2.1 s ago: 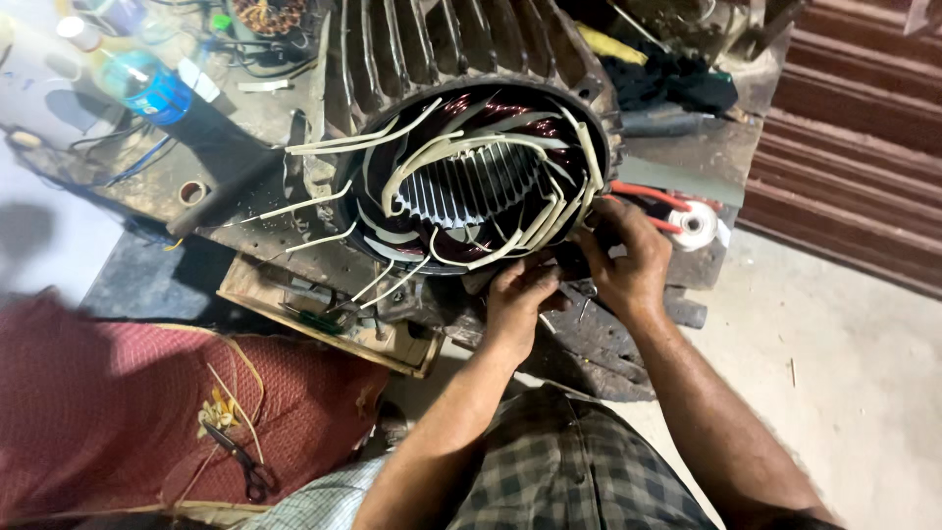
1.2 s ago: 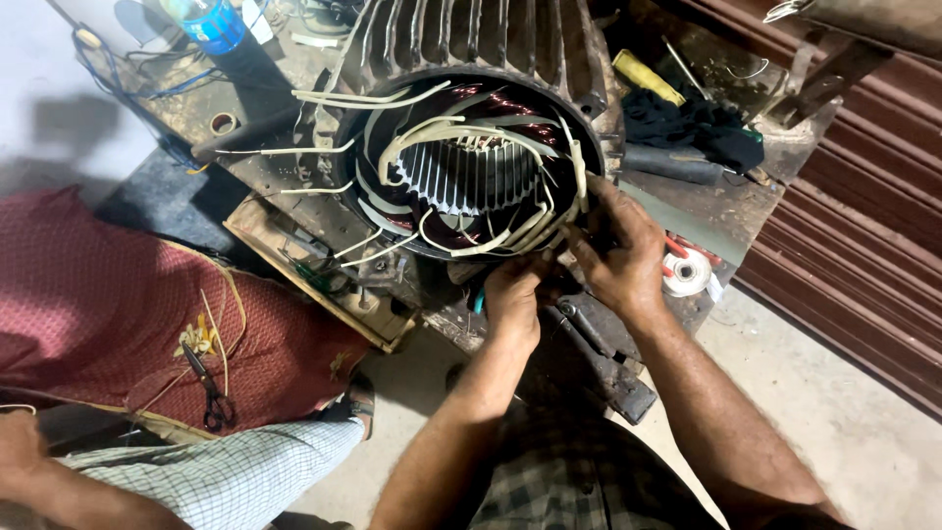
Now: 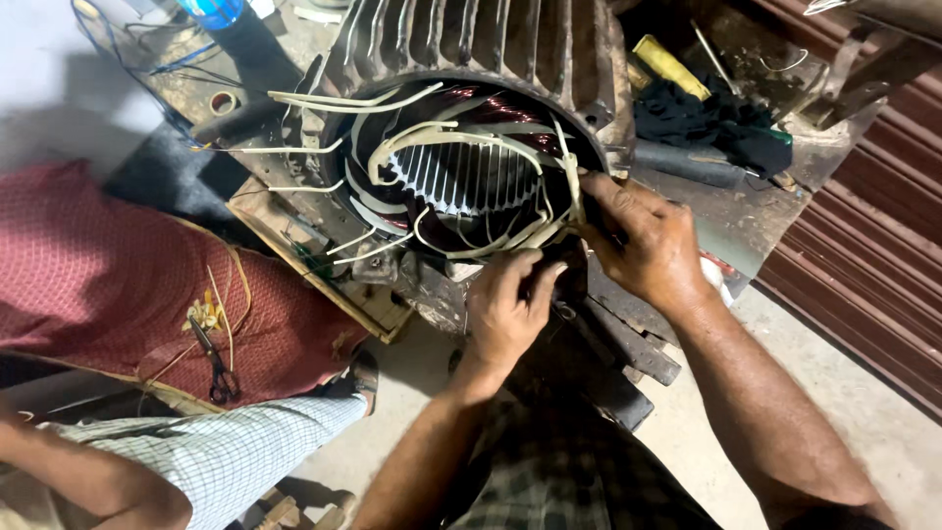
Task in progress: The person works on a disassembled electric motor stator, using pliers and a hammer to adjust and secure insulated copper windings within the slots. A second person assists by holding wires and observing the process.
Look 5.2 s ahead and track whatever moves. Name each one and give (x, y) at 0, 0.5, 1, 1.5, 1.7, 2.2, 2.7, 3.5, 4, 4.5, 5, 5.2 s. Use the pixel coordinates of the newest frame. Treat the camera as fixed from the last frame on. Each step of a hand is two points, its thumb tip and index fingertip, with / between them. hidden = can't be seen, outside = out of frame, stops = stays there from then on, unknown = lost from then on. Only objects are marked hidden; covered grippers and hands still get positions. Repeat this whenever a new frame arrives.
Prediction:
left hand: (555, 271)/(535, 261) (565, 278)/(547, 279) (534, 253)/(518, 209) (538, 262)/(527, 209) (540, 265)/(531, 212) (539, 261)/(523, 198) (538, 175)/(587, 143) (563, 169)/(555, 137) (557, 167)/(551, 132) (578, 159)/(550, 139) (562, 148)/(558, 127) (566, 159)/(566, 115)
right hand: (584, 223)/(584, 176) (583, 219)/(579, 171) (580, 221)/(582, 172) (587, 218)/(593, 155) (587, 221)/(590, 159) (579, 240)/(596, 166) (593, 223)/(599, 190) (569, 205)/(596, 158) (577, 204)/(604, 172) (567, 213)/(589, 200) (578, 212)/(587, 211) (575, 197)/(590, 201)

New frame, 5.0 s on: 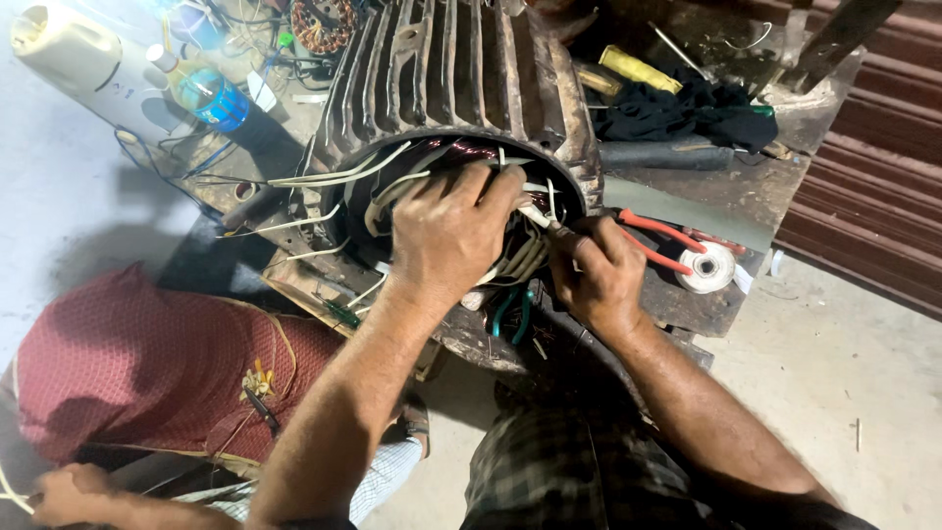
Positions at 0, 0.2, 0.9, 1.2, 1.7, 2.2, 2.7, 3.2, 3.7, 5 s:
left hand: (525, 191)/(517, 174) (530, 200)/(521, 163) (509, 203)/(511, 163) (489, 188)/(511, 152) (485, 201)/(488, 162) (465, 307)/(449, 296) (472, 288)/(478, 284) (469, 284)/(470, 277) (455, 301)/(431, 262) (359, 343)/(351, 335)
right hand: (559, 239)/(566, 238) (553, 227)/(567, 228) (563, 225)/(574, 210) (554, 224)/(566, 213) (550, 236)/(556, 213) (487, 297)/(478, 267) (498, 280)/(485, 263) (487, 279)/(476, 261) (499, 281)/(469, 266) (502, 343)/(501, 337)

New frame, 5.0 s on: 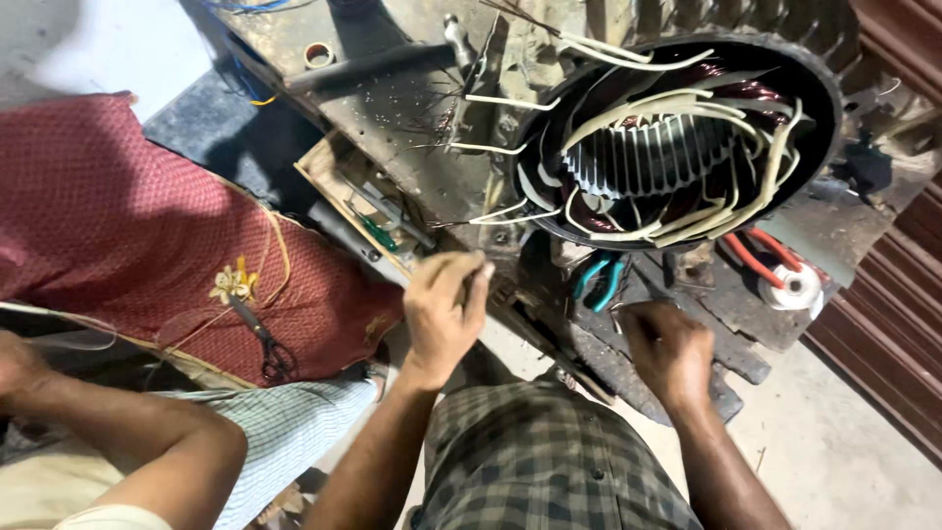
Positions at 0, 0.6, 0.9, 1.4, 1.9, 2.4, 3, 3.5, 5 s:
metal scraping knife: (668, 329) (668, 329) (668, 329) (668, 329) (668, 329) (668, 329) (668, 329) (668, 329) (745, 314)
cream-sleeved copper lead wire: (640, 63) (640, 63) (640, 63) (640, 63) (640, 63) (677, 108) (805, 68) (805, 68) (700, 203)
left hand: (494, 268)/(485, 256) (488, 234)/(482, 227) (486, 226)/(476, 218) (453, 245)/(432, 241) (393, 110)/(378, 93) (529, 100)/(539, 55) (555, 71)/(552, 50) outside (724, 162)/(744, 166)
right hand: (621, 310)/(625, 304) (528, 231)/(516, 237) (574, 271)/(563, 275) (587, 339)/(581, 328) (657, 242)/(678, 213) (689, 109)/(693, 104) (821, 161)/(796, 172) (666, 322)/(666, 324) (798, 306)/(779, 290)

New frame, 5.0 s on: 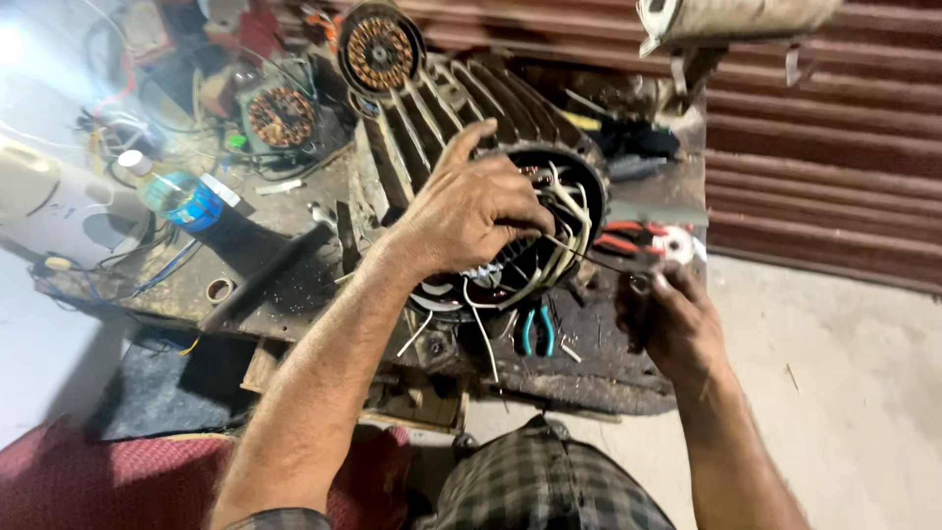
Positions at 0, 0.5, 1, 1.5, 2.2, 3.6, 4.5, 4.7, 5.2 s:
metal scraping knife: (642, 302) (588, 290) (563, 282) (609, 310) (655, 313) (576, 297) (574, 285) (635, 360) (603, 394)
cream-sleeved copper lead wire: (559, 243) (554, 261) (548, 266) (550, 266) (572, 249) (574, 272) stops
left hand: (534, 234)/(547, 231) (521, 240)/(542, 243) (526, 234)/(547, 244) (508, 232)/(546, 246) (540, 240)/(564, 236) (545, 265)/(564, 259) (557, 275)/(566, 260) (559, 271)/(566, 258) (551, 260)/(558, 255)
right hand: (662, 281)/(646, 275) (579, 284)/(565, 267) (548, 269)/(567, 272) (570, 308)/(614, 273) (640, 317)/(642, 322) (595, 309)/(573, 328) (568, 283)/(587, 291) (624, 328)/(616, 337) (654, 329)/(617, 352)

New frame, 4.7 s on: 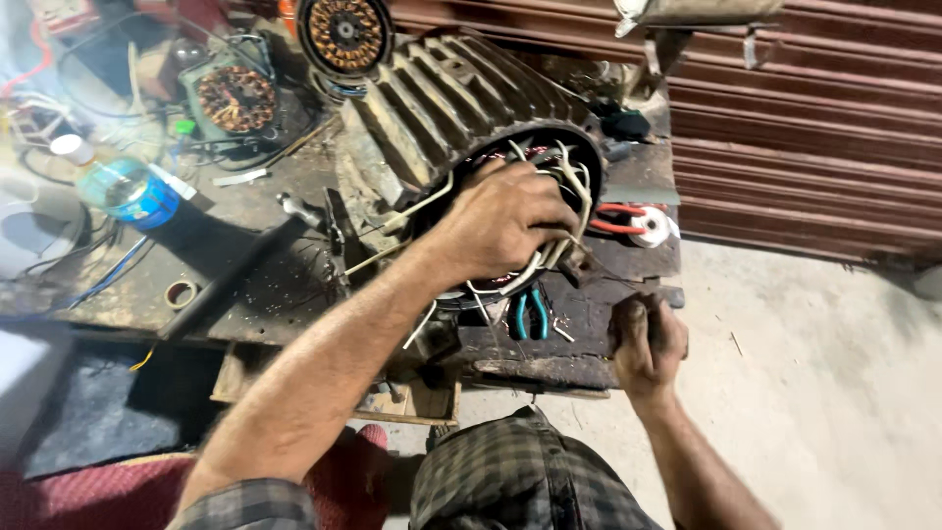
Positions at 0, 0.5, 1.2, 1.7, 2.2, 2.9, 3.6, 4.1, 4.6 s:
metal scraping knife: (633, 324) (610, 357) (614, 269) (611, 236) (608, 200) (684, 263) (583, 242) (683, 288) hidden
cream-sleeved copper lead wire: (568, 237) (565, 236) (565, 205) (570, 201) (575, 198) (576, 208) (573, 212) (571, 214) (565, 222)
left hand: (563, 242)/(568, 228) (554, 231)/(560, 226) (565, 200)/(552, 206) (560, 203)/(559, 199) (556, 206)/(562, 200) (571, 210)/(570, 202) (551, 219)/(567, 215) (554, 220)/(564, 218) (557, 230)/(565, 224)
right hand: (626, 293)/(616, 303) (659, 291)/(622, 317) (631, 266)/(595, 255) (635, 219)/(620, 218) (605, 208)/(597, 212) (693, 232)/(672, 230) (601, 223)/(593, 216) (702, 269)/(689, 249) (600, 226)/(621, 212)

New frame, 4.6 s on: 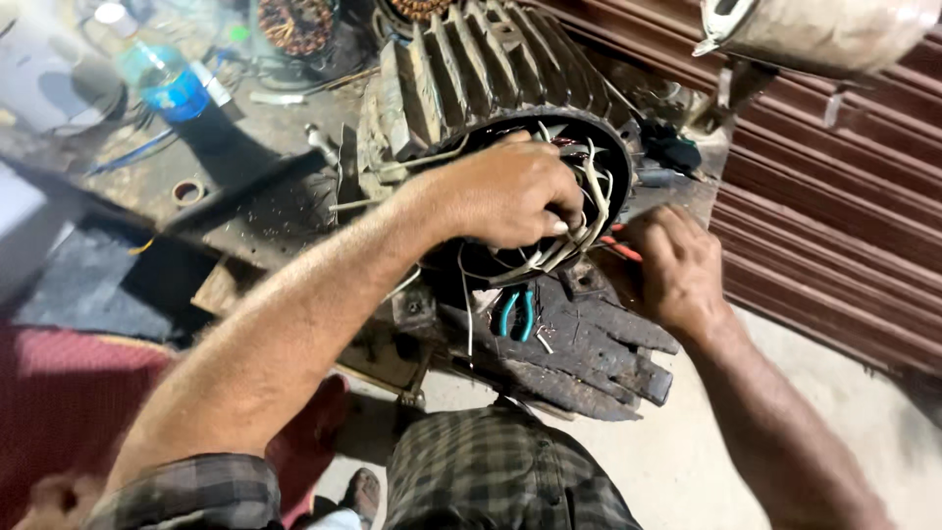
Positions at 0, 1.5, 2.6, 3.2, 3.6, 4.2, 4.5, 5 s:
metal scraping knife: hidden hidden (563, 289) (646, 253) (602, 151) (591, 157) (683, 159) (634, 199)
cream-sleeved copper lead wire: (568, 228) (587, 230) (571, 228) (596, 132) (606, 145) (587, 155) (597, 169) (611, 170)
left hand: (557, 234)/(568, 231) (582, 227)/(587, 227) (549, 221)/(565, 215) (569, 155)/(573, 167) (580, 163)/(593, 165) (575, 176)/(585, 177) (580, 177)/(586, 181) (588, 182)/(590, 176)
right hand: (604, 245)/(628, 236) (656, 292)/(639, 295) (587, 264)/(563, 260) (645, 261)/(617, 247) (607, 170)/(600, 151) (609, 170)/(601, 165) (685, 166)/(692, 130) (636, 197)/(637, 173)

